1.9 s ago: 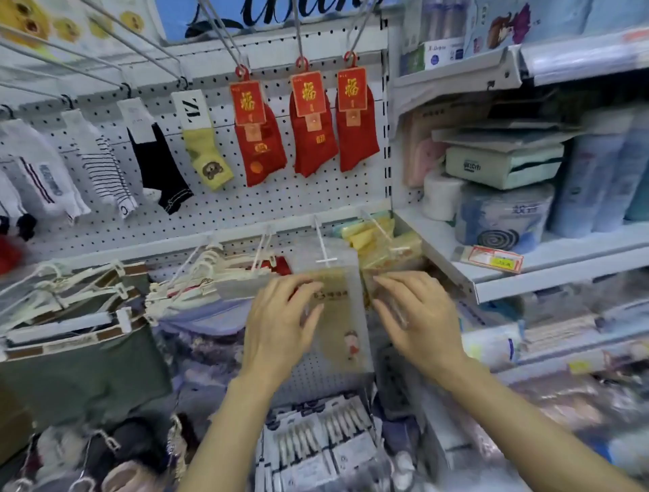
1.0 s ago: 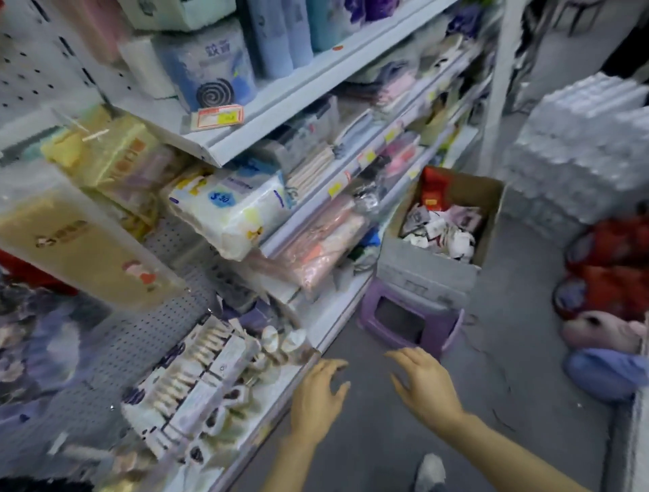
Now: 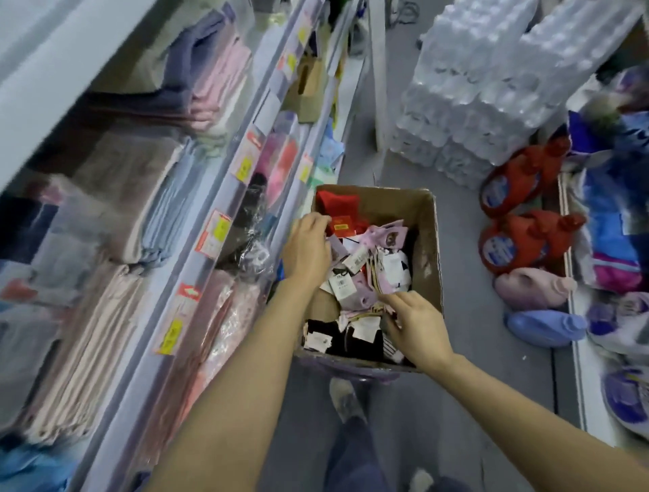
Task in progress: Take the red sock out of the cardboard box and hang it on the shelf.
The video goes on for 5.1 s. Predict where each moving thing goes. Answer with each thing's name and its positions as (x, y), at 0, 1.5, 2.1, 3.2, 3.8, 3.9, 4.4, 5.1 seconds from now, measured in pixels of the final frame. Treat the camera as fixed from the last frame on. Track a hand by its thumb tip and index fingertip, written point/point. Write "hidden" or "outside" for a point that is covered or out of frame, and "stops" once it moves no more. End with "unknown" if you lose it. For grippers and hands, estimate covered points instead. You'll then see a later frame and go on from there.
red sock with red and gold tag: (343, 213) (380, 288) (388, 290) (397, 304) outside outside hidden hidden
red sock with orange dot: hidden (361, 231) (367, 257) (330, 316) outside hidden hidden hidden
left hand: (322, 239)/(326, 216) (338, 239)/(341, 244) (372, 256)/(352, 243) (327, 309)/(317, 300) outside unknown
right hand: (390, 320)/(381, 301) (387, 271)/(390, 264) (398, 275)/(403, 268) (414, 299)/(412, 264) outside outside unknown

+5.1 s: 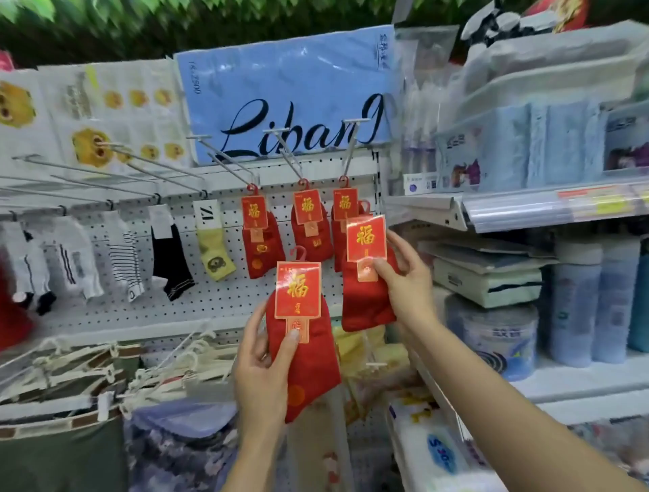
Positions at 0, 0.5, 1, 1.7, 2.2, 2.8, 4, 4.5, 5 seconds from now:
red sock with red and gold tag: (366, 274) (350, 221) (350, 213) hidden hidden hidden hidden hidden hidden
red sock with orange dot: (303, 340) (302, 295) (335, 274) (354, 227) (350, 229) (349, 227) (346, 268) hidden hidden
left hand: (296, 329)/(267, 298) (299, 286)/(276, 258) (331, 266)/(307, 243) (355, 159)/(350, 144) (353, 152)/(352, 146) (348, 185)/(341, 169) outside outside outside
right hand: (374, 258)/(385, 231) (355, 209)/(368, 186) (358, 210)/(364, 194) (365, 198)/(374, 177) (358, 201)/(365, 182) (361, 222)/(365, 204) outside outside outside

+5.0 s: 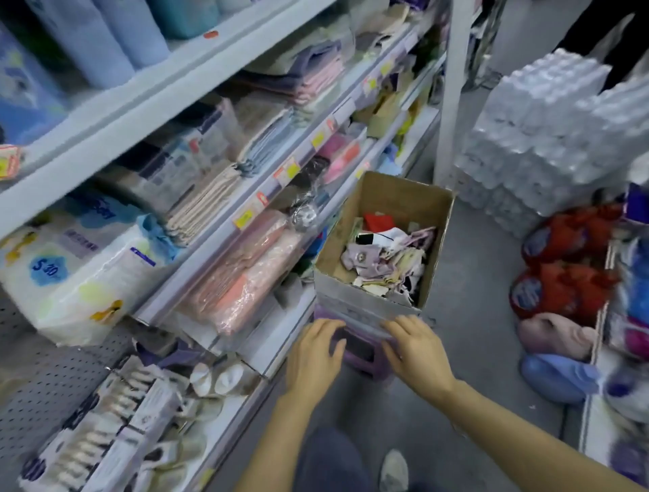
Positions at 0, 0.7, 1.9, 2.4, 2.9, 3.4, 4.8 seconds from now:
plain red sock with red and gold tag: (379, 221) (379, 221) (386, 275) (387, 269) (394, 263) (397, 267) outside
red sock with gold emblem: hidden hidden (396, 243) (398, 221) (378, 198) (351, 219) outside
left hand: (342, 339)/(343, 323) (371, 224)/(367, 220) (387, 238)/(389, 231) (392, 222)/(387, 216) (380, 199)/(373, 199) (350, 215)/(342, 211) outside
right hand: (385, 338)/(383, 329) (390, 264)/(388, 249) (393, 267)/(395, 263) (399, 256)/(400, 252) (402, 236)/(402, 236) (407, 245)/(408, 239) outside

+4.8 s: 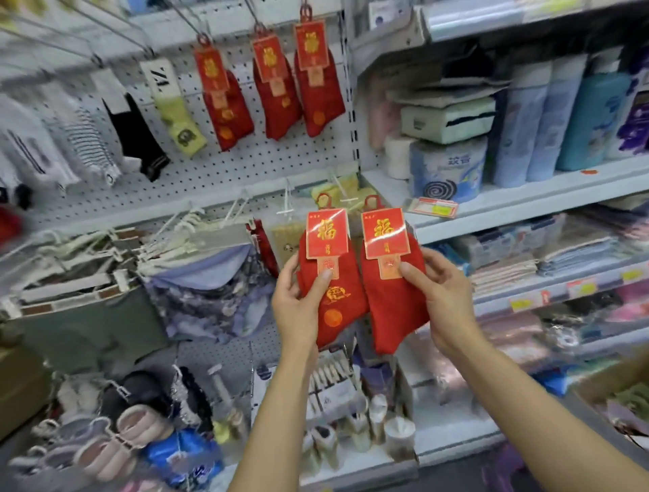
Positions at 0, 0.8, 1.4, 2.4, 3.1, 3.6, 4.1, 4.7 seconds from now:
plain red sock with red and gold tag: (391, 278) (318, 165) (316, 146) (334, 122) (322, 83) (321, 89) stops
red sock with gold emblem: (332, 276) (255, 148) (228, 98) (216, 96) stops
left hand: (328, 268)/(304, 251) (248, 141)/(242, 138) (220, 88)/(212, 86) (295, 2)/outside outside outside (296, 76)/(286, 53) (312, 197)/(308, 181)
right hand: (400, 266)/(404, 250) (312, 142)/(316, 129) (306, 122)/(311, 108) (331, 101)/(337, 90) (324, 66)/(329, 54) (325, 77)/(328, 68) (329, 85)/(336, 57) (354, 177)/(356, 162)

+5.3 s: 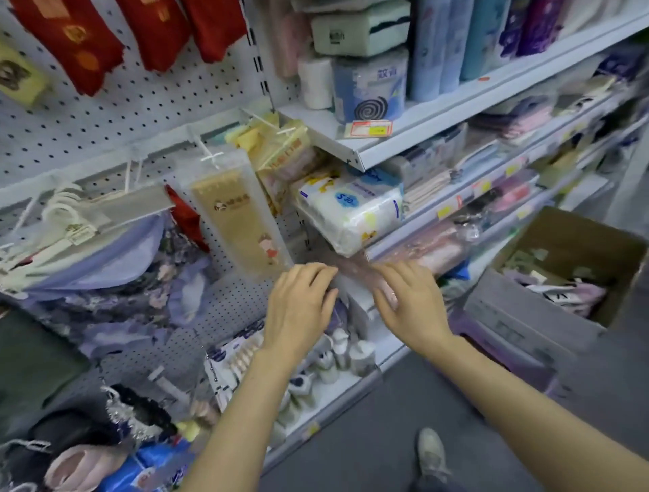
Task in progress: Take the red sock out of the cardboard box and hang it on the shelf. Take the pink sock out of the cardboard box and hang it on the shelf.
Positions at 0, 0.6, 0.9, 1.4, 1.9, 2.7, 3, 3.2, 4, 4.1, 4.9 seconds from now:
pink bear sock with white tag: hidden hidden hidden (590, 264) (582, 286) (564, 261) (575, 279) (575, 287) (580, 284) (580, 283) (595, 251)
pink bear sock with white tag: hidden hidden hidden hidden hidden hidden hidden hidden (540, 308) (537, 307) (555, 246)
left hand: (332, 290)/(331, 272) (456, 382)/(462, 365) (502, 353)/(509, 342) (534, 258)/(538, 255) (573, 275)/(581, 276) (557, 259)/(556, 263) (537, 265)/(536, 268) (555, 278)/(533, 276) (560, 295)/(544, 299) (558, 298)/(545, 302) (559, 238)/(559, 237)
right hand: (377, 283)/(375, 266) (514, 382)/(507, 378) (572, 364)/(567, 360) (586, 307)/(582, 299) (573, 294)/(569, 285) (579, 263)/(569, 274) (590, 274)/(593, 273) (598, 275)/(600, 278) (585, 282)/(597, 278) (584, 281)/(597, 274) (602, 248)/(614, 237)

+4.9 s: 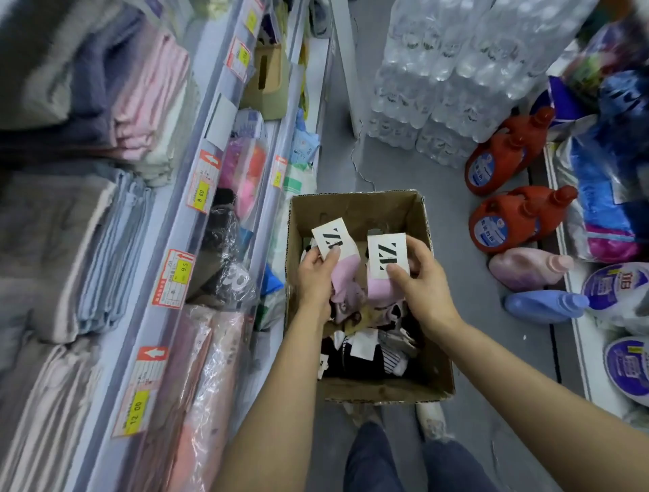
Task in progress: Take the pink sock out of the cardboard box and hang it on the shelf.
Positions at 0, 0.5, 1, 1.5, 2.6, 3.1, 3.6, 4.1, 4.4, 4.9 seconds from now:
pink bear sock with white tag: (386, 272) (392, 295) outside hidden hidden hidden hidden hidden hidden hidden
pink bear sock with white tag: (341, 266) (318, 300) outside hidden hidden hidden hidden hidden hidden hidden
left hand: (338, 251)/(337, 246) (313, 292)/(301, 276) outside unknown
right hand: (393, 268)/(395, 238) (395, 279)/(391, 230) outside unknown

